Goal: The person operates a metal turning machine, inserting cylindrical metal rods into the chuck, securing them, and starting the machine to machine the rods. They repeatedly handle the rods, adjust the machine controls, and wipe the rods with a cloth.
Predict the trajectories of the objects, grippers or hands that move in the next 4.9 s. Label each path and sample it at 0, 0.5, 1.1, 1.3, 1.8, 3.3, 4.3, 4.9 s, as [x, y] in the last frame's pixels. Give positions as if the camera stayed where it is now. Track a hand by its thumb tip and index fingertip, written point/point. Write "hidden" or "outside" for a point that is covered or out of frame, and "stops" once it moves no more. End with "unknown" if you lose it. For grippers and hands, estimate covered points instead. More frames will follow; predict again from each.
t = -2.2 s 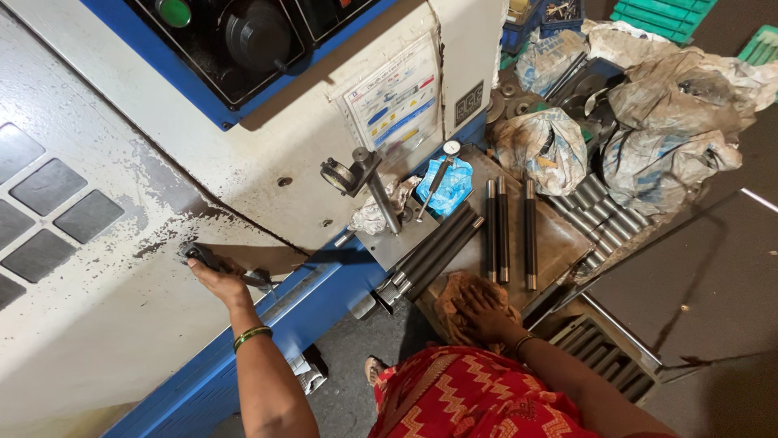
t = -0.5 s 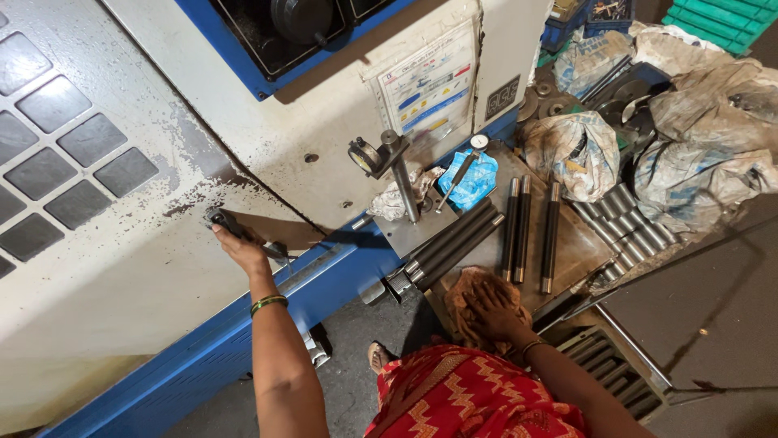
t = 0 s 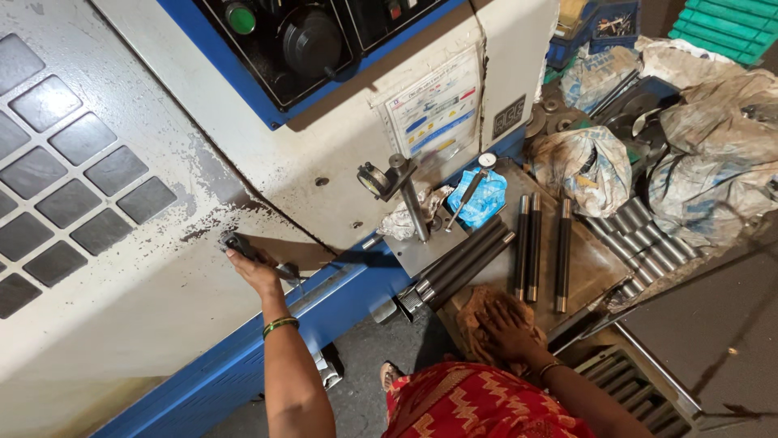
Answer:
left hand: [223, 252]/[252, 253] [223, 252]/[250, 253] [222, 252]/[247, 249] [222, 252]/[250, 252] [224, 249]/[251, 248] [240, 241]/[269, 258] [251, 241]/[279, 258] [244, 243]/[275, 256]
right hand: [476, 343]/[471, 308] [476, 343]/[472, 309] [477, 342]/[473, 310] [479, 344]/[473, 311] [478, 342]/[473, 308] [466, 360]/[465, 333] [477, 359]/[480, 327] [465, 372]/[481, 345]

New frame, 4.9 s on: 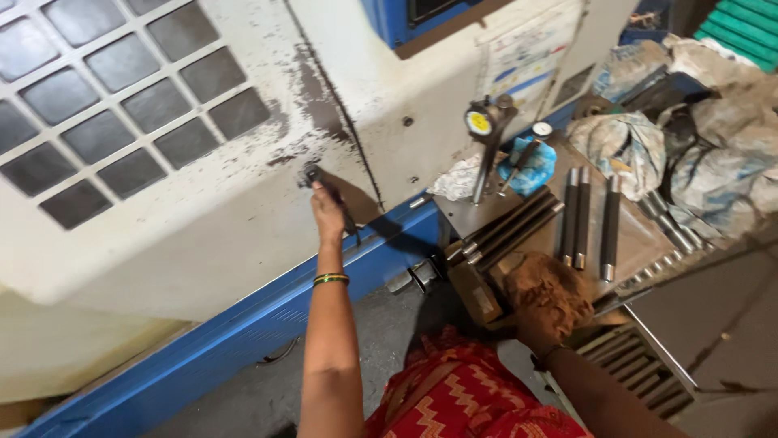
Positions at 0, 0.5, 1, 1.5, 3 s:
white sliding machine door with grid window: [238, 114] [238, 114] [238, 114] [203, 131] [19, 267]
orange-brown cloth rag: [548, 292] [551, 288] [553, 282] [551, 270] hidden
left hand: [312, 180]/[338, 198] [300, 185]/[322, 193] [301, 183]/[324, 193] [272, 201]/[296, 208] [137, 332]/[165, 316]
right hand: [508, 333]/[524, 308] [509, 332]/[525, 324] [528, 321]/[530, 312] [509, 296]/[503, 284] [248, 116]/[248, 122]

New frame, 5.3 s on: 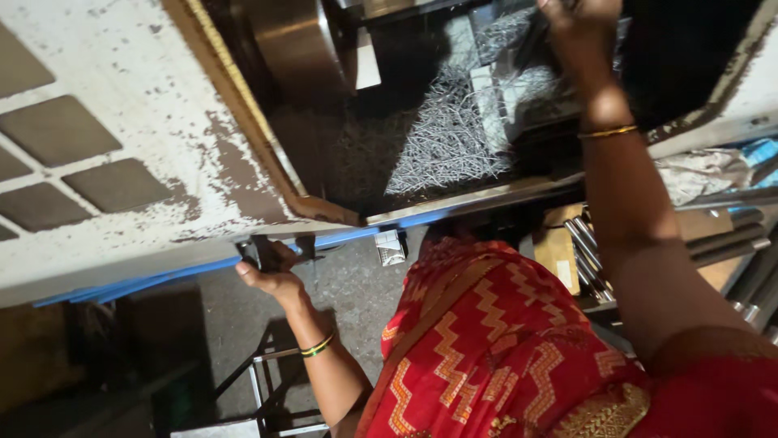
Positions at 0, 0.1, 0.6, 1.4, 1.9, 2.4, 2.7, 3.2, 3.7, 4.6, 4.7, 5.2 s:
white sliding machine door with grid window: [118, 185] [112, 186] [102, 187] [108, 181] [110, 178] [104, 174] [186, 202] [264, 222] [270, 231] [253, 231] [256, 231] [270, 219]
dark hollow metal rod with shiny ends: hidden [534, 45] [548, 70] [522, 69] [488, 134] [579, 201] [743, 290] [767, 332] [710, 323] [705, 313] stops
dark hollow metal rod with shiny ends: [717, 252] [717, 252] [717, 252] [717, 252] [717, 252] [717, 252] [717, 252] [717, 252] [717, 252] [717, 252] [717, 252] [710, 270]
left hand: [236, 266]/[265, 249] [234, 266]/[269, 252] [229, 266]/[262, 250] [231, 263]/[264, 249] [232, 264]/[264, 248] [209, 260]/[238, 229] [189, 256]/[218, 215] [198, 262]/[208, 221] [207, 271]/[241, 236] [195, 265]/[226, 238] [195, 266]/[234, 238] [210, 258]/[233, 219]

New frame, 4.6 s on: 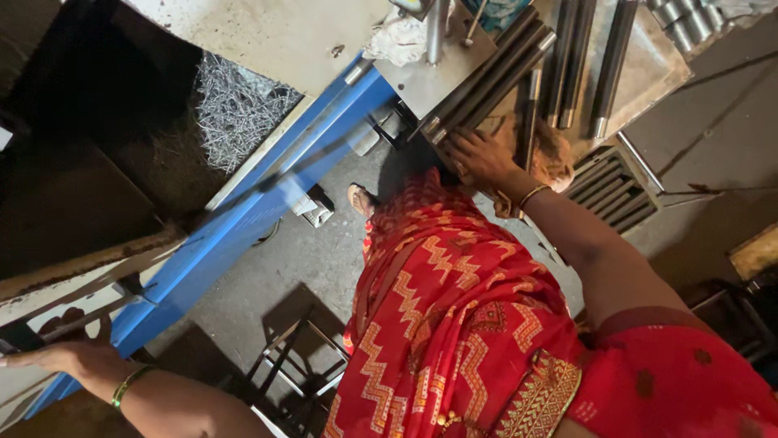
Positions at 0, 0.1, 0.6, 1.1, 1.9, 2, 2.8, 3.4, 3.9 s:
white sliding machine door with grid window: [49, 304] [51, 303] [55, 287] outside outside outside outside outside outside
dark hollow metal rod with shiny ends: [504, 88] [504, 88] [504, 92] [444, 171] [47, 17] [35, 4] outside outside outside
left hand: outside/[32, 322] outside/[39, 318] outside/[24, 304] [3, 333]/[20, 282] [67, 302]/[96, 280] [66, 305]/[100, 285] [68, 333]/[114, 303] [53, 342]/[101, 311] [75, 347]/[107, 316]
right hand: [467, 175]/[449, 148] [460, 166]/[448, 146] [470, 157]/[448, 140] [410, 163]/[416, 138] outside outside outside outside outside

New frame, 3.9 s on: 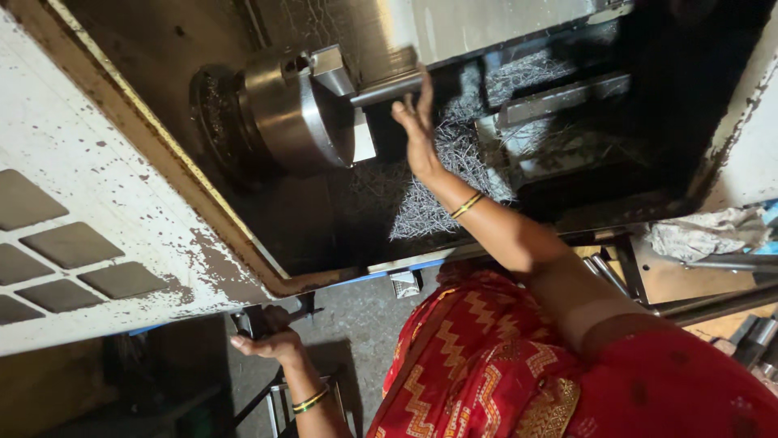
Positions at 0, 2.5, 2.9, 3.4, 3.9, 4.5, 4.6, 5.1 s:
white sliding machine door with grid window: [124, 280] hidden hidden [144, 197] [128, 265] [143, 279] [143, 281] [154, 297]
dark hollow metal rod with shiny ends: [387, 89] [364, 92] [369, 90] [375, 87] [375, 87] [376, 79] [374, 78] [359, 67]
right hand: [396, 107]/[423, 62] [371, 100]/[371, 52] [397, 119]/[404, 73] [410, 121]/[423, 77] [429, 54]/[428, 40] [403, 75]/[401, 66] [396, 75]/[394, 67] [393, 15]/[371, 1]

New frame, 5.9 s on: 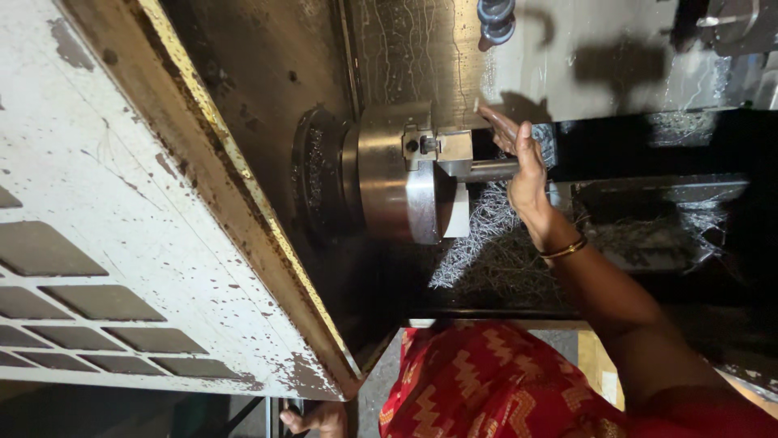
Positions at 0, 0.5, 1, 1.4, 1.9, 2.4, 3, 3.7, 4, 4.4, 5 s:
white sliding machine door with grid window: [188, 363] [194, 344] [199, 299] [198, 295] [196, 318] [281, 325] [536, 320] [607, 295] [623, 309] stops
dark hollow metal rod with shiny ends: [489, 170] [496, 181] [491, 207] [491, 207] [491, 207] [491, 207] hidden hidden hidden hidden hidden
left hand: [278, 410]/[303, 382] [278, 395]/[309, 371] [279, 366]/[313, 345] [278, 370]/[296, 339] [278, 383]/[305, 371] [355, 393]/[379, 379] [552, 395]/[561, 389] [606, 377]/[607, 367] [618, 394]/[615, 376] [626, 401]/[615, 382] [629, 407]/[617, 384]
right hand: [531, 125]/[486, 110] [539, 128]/[488, 108] [508, 248]/[479, 220] [506, 384]/[499, 368] outside outside outside outside outside outside outside

